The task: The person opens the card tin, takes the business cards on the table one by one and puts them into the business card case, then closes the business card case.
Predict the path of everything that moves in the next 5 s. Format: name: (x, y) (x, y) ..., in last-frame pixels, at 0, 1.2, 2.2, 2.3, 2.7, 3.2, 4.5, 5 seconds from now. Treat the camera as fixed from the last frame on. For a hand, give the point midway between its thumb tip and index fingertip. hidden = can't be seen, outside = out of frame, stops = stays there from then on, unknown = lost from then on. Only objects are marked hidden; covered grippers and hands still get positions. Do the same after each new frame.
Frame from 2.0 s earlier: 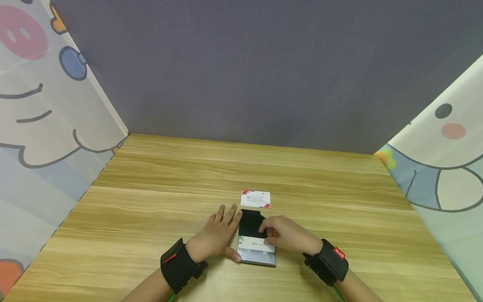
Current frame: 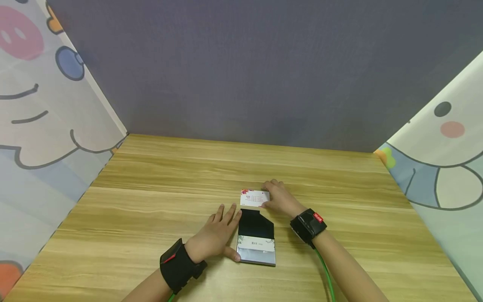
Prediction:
white business card with red flowers: (255, 198) (257, 198) (259, 216) (259, 219) (258, 229) (258, 238) (257, 245) (257, 245)
right hand: (261, 200) (268, 193) (271, 213) (271, 215) (270, 226) (270, 234) (264, 238) (266, 228)

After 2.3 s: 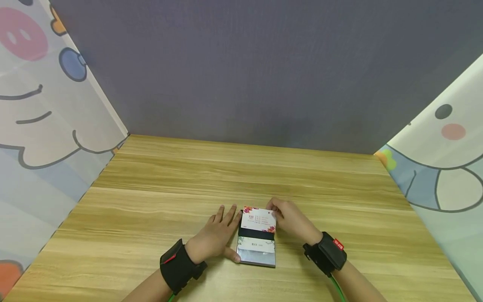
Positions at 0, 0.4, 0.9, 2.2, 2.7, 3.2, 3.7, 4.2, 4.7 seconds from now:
white business card with red flowers: (259, 220) (258, 229) (258, 238) (256, 245) (257, 245) (257, 245) (257, 245) hidden hidden
black and silver business card case: (257, 239) (257, 239) (257, 239) (257, 239) (257, 238) (257, 239) (257, 239) (257, 250) (257, 251)
right hand: (271, 216) (270, 226) (270, 235) (264, 238) (266, 229) (264, 230) (266, 230) (268, 256) (263, 259)

